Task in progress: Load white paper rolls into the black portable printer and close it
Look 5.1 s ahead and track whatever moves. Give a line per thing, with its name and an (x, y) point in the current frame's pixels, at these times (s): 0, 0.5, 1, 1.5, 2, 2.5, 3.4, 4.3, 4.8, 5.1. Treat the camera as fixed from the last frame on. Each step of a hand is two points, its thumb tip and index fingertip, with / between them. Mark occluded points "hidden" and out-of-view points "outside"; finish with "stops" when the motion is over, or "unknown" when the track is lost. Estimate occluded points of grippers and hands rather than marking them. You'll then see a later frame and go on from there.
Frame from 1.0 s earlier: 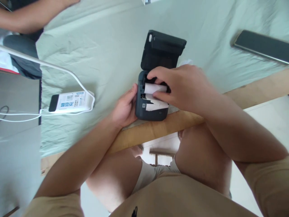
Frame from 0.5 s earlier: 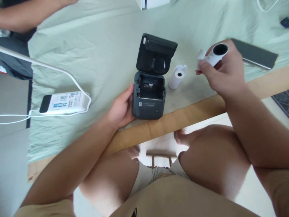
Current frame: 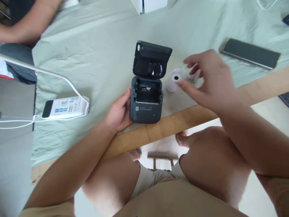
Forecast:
white paper roll with wide black core: (203, 65) (198, 69) stops
white paper roll with narrow core: (174, 81) (170, 86) (169, 87) (169, 86) (171, 88) (172, 86) (174, 74) (145, 96) (147, 97) hidden
left hand: (131, 87)/(143, 88) (132, 87)/(144, 85) (131, 88)/(144, 85) (131, 88)/(143, 84) (131, 87)/(144, 86) (130, 87)/(144, 87) (133, 84)/(145, 91) (139, 91)/(141, 87) (149, 106)/(140, 85) (148, 106)/(138, 85)
right hand: (180, 82)/(179, 66) (169, 91)/(165, 83) (169, 92)/(159, 79) (170, 94)/(161, 76) (170, 95)/(163, 82) (172, 93)/(164, 78) (169, 87)/(174, 66) (149, 104)/(147, 107) (157, 84)/(158, 54) (157, 89)/(164, 92)

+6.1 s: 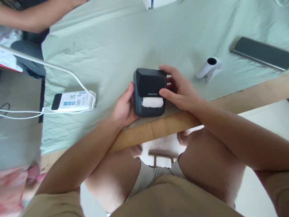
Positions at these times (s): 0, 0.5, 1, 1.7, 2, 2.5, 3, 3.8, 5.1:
white paper roll with wide black core: (207, 68) (207, 68) (207, 68) (207, 68) (207, 68) (209, 67) (185, 73) (156, 80) (150, 90)
white paper roll with narrow core: hidden hidden (153, 89) (194, 68) (180, 77) (177, 80) (177, 80) hidden hidden
left hand: (135, 76)/(152, 79) (134, 78)/(148, 81) (136, 79)/(149, 83) (131, 81)/(147, 82) (131, 78)/(149, 81) (133, 78)/(150, 79) (143, 81)/(150, 85) (143, 83)/(148, 86) (143, 82)/(145, 83)
right hand: (158, 92)/(155, 69) (158, 100)/(158, 74) (157, 81)/(161, 80) (176, 76)/(180, 68) (172, 86)/(173, 71) (196, 75)/(201, 55) (181, 82)/(177, 65) (156, 76)/(164, 79) (148, 102)/(155, 102)

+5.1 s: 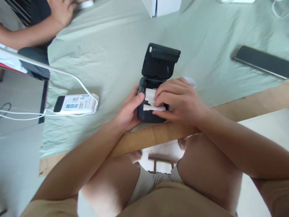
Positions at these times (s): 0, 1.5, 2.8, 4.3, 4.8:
white paper roll with wide black core: (154, 96) hidden (156, 95) hidden (208, 73)
left hand: (148, 89)/(149, 88) (139, 83)/(153, 86) (145, 87)/(150, 93) (141, 83)/(153, 92) (140, 84)/(153, 91)
right hand: (151, 107)/(159, 108) (164, 99)/(181, 100) (161, 88)/(166, 92) unknown

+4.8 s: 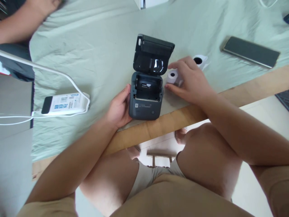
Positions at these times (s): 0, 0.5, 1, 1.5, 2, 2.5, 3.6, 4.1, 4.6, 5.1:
white paper roll with narrow core: (172, 77) (172, 78) (154, 82) (147, 93) (147, 92) (147, 92) (147, 92) (147, 92) (161, 80) (171, 79)
left hand: (130, 79)/(144, 86) (128, 79)/(144, 82) (140, 82)/(144, 90) (142, 89)/(140, 86) (148, 104)/(140, 83) (144, 91)/(142, 87) (129, 83)/(137, 89) (136, 83)/(145, 87) (140, 84)/(143, 91) (134, 81)/(144, 88)
right hand: (166, 87)/(165, 71) (171, 86)/(170, 74) (155, 92)/(154, 82) (146, 105)/(149, 105) (169, 73)/(167, 49) (149, 97)/(147, 75) (151, 101)/(148, 79) (156, 74)/(166, 75) (166, 87)/(153, 61) (166, 90)/(164, 75)

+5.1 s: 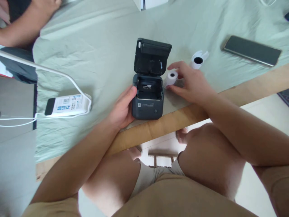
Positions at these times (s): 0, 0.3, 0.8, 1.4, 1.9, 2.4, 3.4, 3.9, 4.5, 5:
white paper roll with wide black core: (196, 63) (196, 63) (194, 68) (189, 68) (191, 68) (198, 59) (147, 91) (149, 94) hidden hidden
left hand: (135, 82)/(145, 88) (137, 80)/(145, 89) (137, 81)/(144, 89) (136, 81)/(145, 88) (136, 81)/(147, 87) (136, 82)/(145, 88) (138, 85)/(142, 85) (152, 104)/(142, 79) (143, 90)/(144, 87) (130, 78)/(148, 88)
right hand: (167, 90)/(165, 75) (190, 66)/(197, 53) (184, 75)/(187, 66) (184, 76)/(184, 60) (183, 76)/(182, 61) (190, 69)/(201, 43) (147, 100)/(147, 101) (167, 78)/(165, 46) (150, 96)/(173, 107) (149, 93)/(169, 112)

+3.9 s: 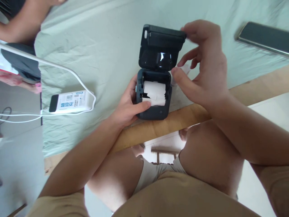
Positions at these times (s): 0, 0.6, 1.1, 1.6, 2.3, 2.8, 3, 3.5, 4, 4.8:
white paper roll with wide black core: (154, 90) hidden hidden hidden (154, 89) (223, 32) (223, 52) (204, 62) (206, 62) (211, 62)
white paper roll with narrow core: (178, 74) (178, 74) (178, 74) (178, 74) (178, 74) (178, 74) (178, 74) (178, 74) (176, 73) (159, 75)
left hand: (158, 101)/(146, 74) (148, 85)/(149, 83) (134, 72)/(153, 84) (134, 74)/(145, 84) (137, 73)/(152, 82) (142, 77)/(149, 85) (142, 78)/(149, 84) (139, 75)/(149, 82) (141, 77)/(150, 84) (142, 78)/(151, 82)
right hand: (175, 72)/(174, 34) (155, 92)/(180, 104) (155, 89)/(175, 109) (160, 102)/(176, 86) (160, 84)/(158, 84) (199, 64)/(196, 28) (197, 62)/(208, 49) (193, 73)/(197, 57) (168, 83)/(169, 71) (157, 83)/(155, 73)

